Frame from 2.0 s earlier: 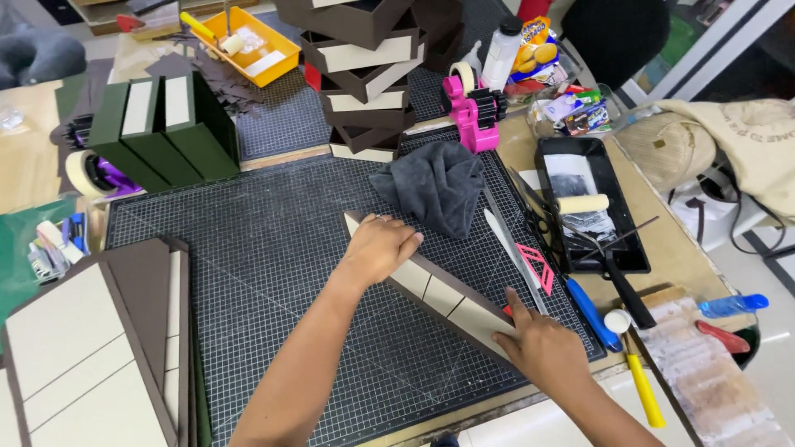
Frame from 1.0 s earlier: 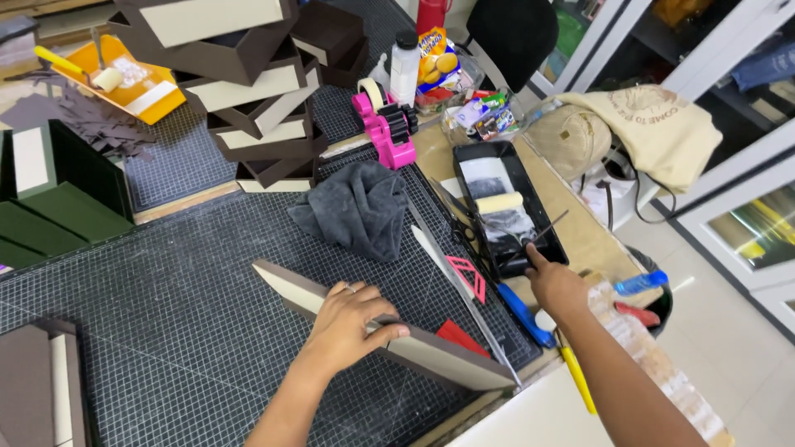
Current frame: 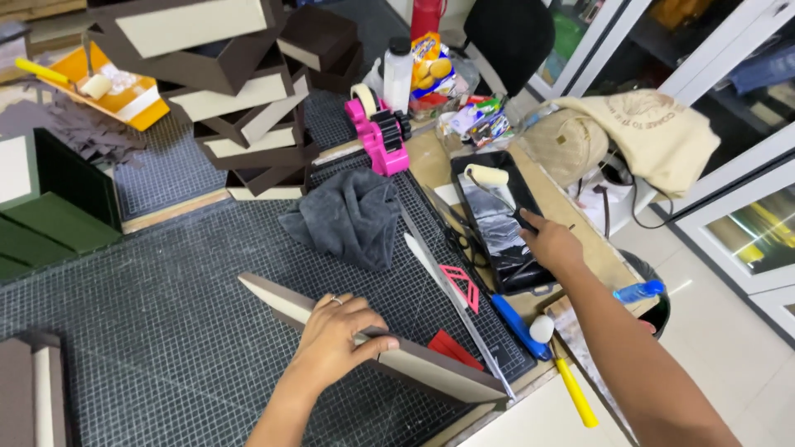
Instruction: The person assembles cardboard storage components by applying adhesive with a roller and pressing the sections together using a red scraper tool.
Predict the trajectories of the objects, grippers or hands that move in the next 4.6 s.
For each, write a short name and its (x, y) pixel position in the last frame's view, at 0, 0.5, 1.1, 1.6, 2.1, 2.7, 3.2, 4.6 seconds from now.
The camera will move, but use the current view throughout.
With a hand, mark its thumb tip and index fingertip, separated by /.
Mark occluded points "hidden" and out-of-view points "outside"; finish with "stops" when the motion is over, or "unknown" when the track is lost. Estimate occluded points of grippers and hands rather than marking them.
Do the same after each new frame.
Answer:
brown and cream cardboard panel: (378, 346) (374, 350) (369, 353) (374, 355) (373, 348) (371, 357) (367, 363) (359, 358)
glue roller with black handle: (487, 175) (497, 208) (506, 229) (463, 213) (439, 370) (441, 375) (463, 388) (355, 327)
left hand: (398, 344)/(383, 336) (396, 352)/(381, 341) (395, 360)/(380, 349) (390, 335)/(379, 341) (376, 350)/(382, 333) (379, 360)/(379, 347) (372, 365)/(372, 355) (254, 296)/(266, 258)
right hand: (522, 229)/(523, 211) (537, 259)/(535, 239) (561, 264)/(551, 248) (579, 307)/(563, 269) outside/(572, 420) outside/(573, 423) outside/(604, 437) (506, 410)/(473, 363)

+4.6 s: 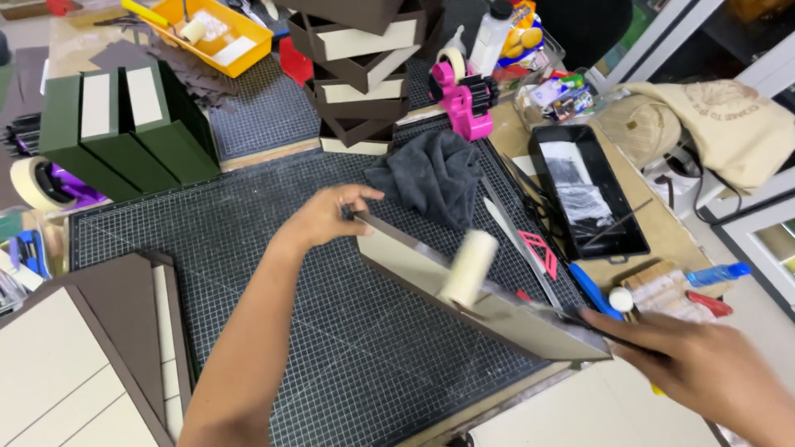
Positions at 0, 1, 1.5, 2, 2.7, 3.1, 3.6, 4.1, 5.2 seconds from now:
brown and cream cardboard panel: (466, 298) (449, 292) (451, 293) (450, 293) (451, 291) (459, 298) (479, 313) (483, 308) (489, 304)
glue roller with black handle: (468, 267) (366, 212) (373, 219) (363, 196) (405, 225) (453, 256) (486, 265) (478, 253) (575, 297)
left hand: (370, 232)/(383, 198) (367, 238)/(373, 220) (366, 239)/(373, 226) (366, 241)/(374, 223) (364, 240)/(369, 228) (370, 247)/(375, 236) (417, 265)/(424, 257) (429, 274)/(432, 256) (463, 286)/(471, 280)
right hand: (622, 351)/(587, 308) (489, 291)/(467, 258) (502, 295)/(482, 259) (487, 280)/(469, 249) (530, 308)/(510, 274) (587, 345)/(563, 304) (616, 347)/(590, 305) (595, 333)/(570, 293) (712, 377)/(673, 328)

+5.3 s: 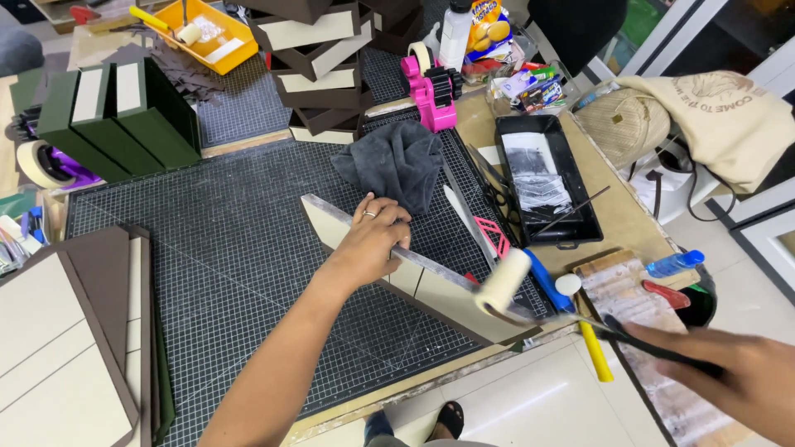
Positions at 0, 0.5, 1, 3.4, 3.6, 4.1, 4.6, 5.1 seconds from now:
brown and cream cardboard panel: (416, 276) (418, 278) (420, 278) hidden (430, 203) (256, 265) (247, 359) (268, 352)
glue roller with black handle: (503, 282) (542, 303) (579, 220) (544, 184) stops
left hand: (394, 261)/(397, 252) (418, 272)/(422, 263) (416, 275)/(422, 265) (372, 216)/(352, 170) (369, 241)/(319, 212) (327, 333)/(244, 342) outside (136, 419)/(73, 409)
right hand: (663, 367)/(629, 317) (716, 403)/(680, 344) (713, 328)/(699, 286) unknown

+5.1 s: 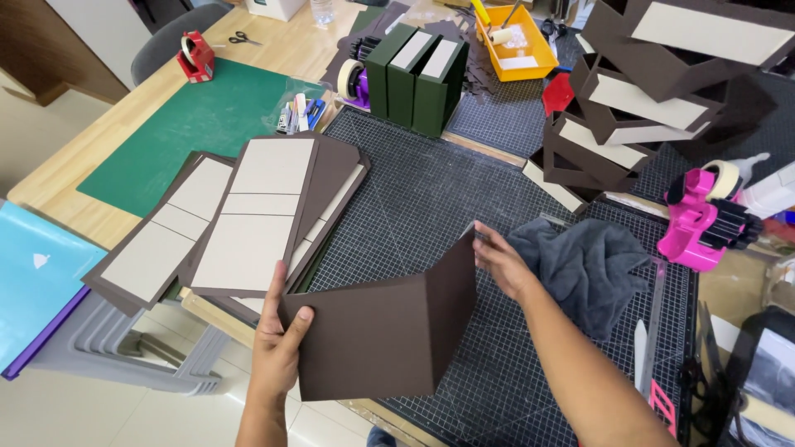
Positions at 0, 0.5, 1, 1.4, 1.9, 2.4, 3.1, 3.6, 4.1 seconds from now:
brown and cream cardboard panel: (397, 333) (479, 316) (492, 341) (496, 346) (491, 345) (495, 355) (502, 337) (501, 338) (506, 349)
dark gray cloth: (581, 268) (581, 268) (581, 268) (581, 268) (581, 268) (579, 262) (612, 281) (689, 345) (658, 406)
left hand: (305, 310)/(278, 267) (367, 303)/(343, 254) (389, 316)/(350, 268) (381, 325)/(348, 274) (550, 382)/(574, 305) (547, 376)/(572, 325) (555, 358)/(573, 312) (553, 349)/(568, 305) (557, 369)/(584, 314)
right hand: (477, 243)/(475, 225) (605, 311)/(608, 306) (619, 348)/(630, 347) (624, 345)/(636, 344) (621, 345)/(640, 336) (629, 308)/(634, 320) (676, 299)/(683, 312) (752, 338)/(782, 353) (632, 395)/(606, 349)

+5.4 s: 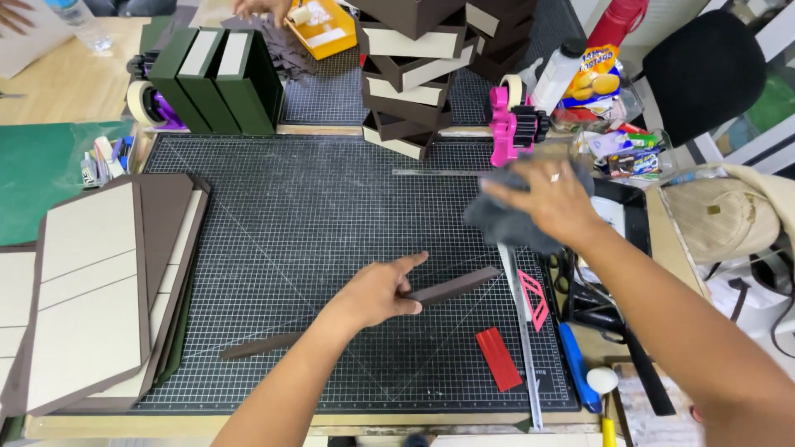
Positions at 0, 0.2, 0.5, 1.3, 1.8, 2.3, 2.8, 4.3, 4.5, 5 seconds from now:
brown and cream cardboard panel: (366, 313) (365, 315) (367, 316) (364, 322) (367, 316) (359, 327) (346, 326) (334, 330) (342, 327) (329, 329)
dark gray cloth: (519, 209) (477, 187) (482, 200) stops
red plastic scraper: (498, 359) (498, 359) (500, 360) (451, 302) (465, 284) (476, 287) (414, 309) (245, 343) (212, 353) (415, 352)
left hand: (417, 311)/(423, 260) (418, 313)/(424, 261) (420, 314)/(431, 255) (420, 323)/(435, 272) (416, 321)/(431, 271) (393, 337)/(409, 273) (364, 335)/(377, 276) (240, 383)/(252, 343) (248, 366)/(256, 344) (230, 367)/(247, 349)
right hand: (514, 200)/(488, 193) (492, 198)/(479, 173) (505, 331)/(512, 333) (460, 319)/(472, 286) (480, 304)/(480, 280) (474, 301)/(488, 268) (405, 325)/(422, 287) (249, 364)/(256, 318) (217, 378)/(223, 329) (408, 362)/(440, 330)

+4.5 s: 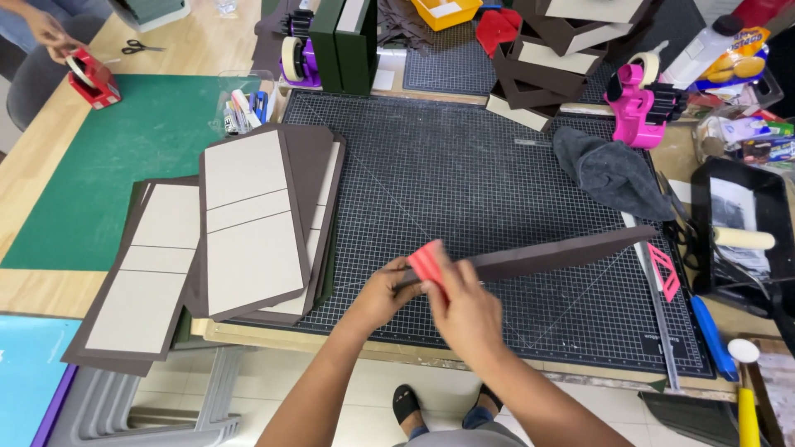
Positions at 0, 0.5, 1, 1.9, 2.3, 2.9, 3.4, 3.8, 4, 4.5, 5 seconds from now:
brown and cream cardboard panel: (522, 261) (514, 259) (516, 257) (509, 271) (517, 262) (513, 261) (511, 261) (506, 261) (504, 260) (512, 259) (516, 260)
red plastic scraper: (427, 263) (600, 288) (658, 326) stops
left hand: (427, 288)/(432, 271) (421, 284)/(427, 272) (414, 268)/(405, 248) (622, 267)/(612, 266) (621, 257)/(605, 261) (606, 259)/(599, 259) (610, 259)/(597, 260) (604, 258)/(595, 246) (583, 258)/(571, 253) (549, 255)/(544, 248) (527, 254)/(522, 247)
right hand: (426, 287)/(432, 245) (586, 298)/(618, 273) (619, 269)/(656, 229) (625, 279)/(631, 261) (645, 269)/(635, 257) (640, 260)/(637, 254) (645, 259)/(640, 252) (614, 256)/(608, 251) (603, 257)/(597, 251) (572, 256)/(566, 252) (552, 252)/(543, 250)

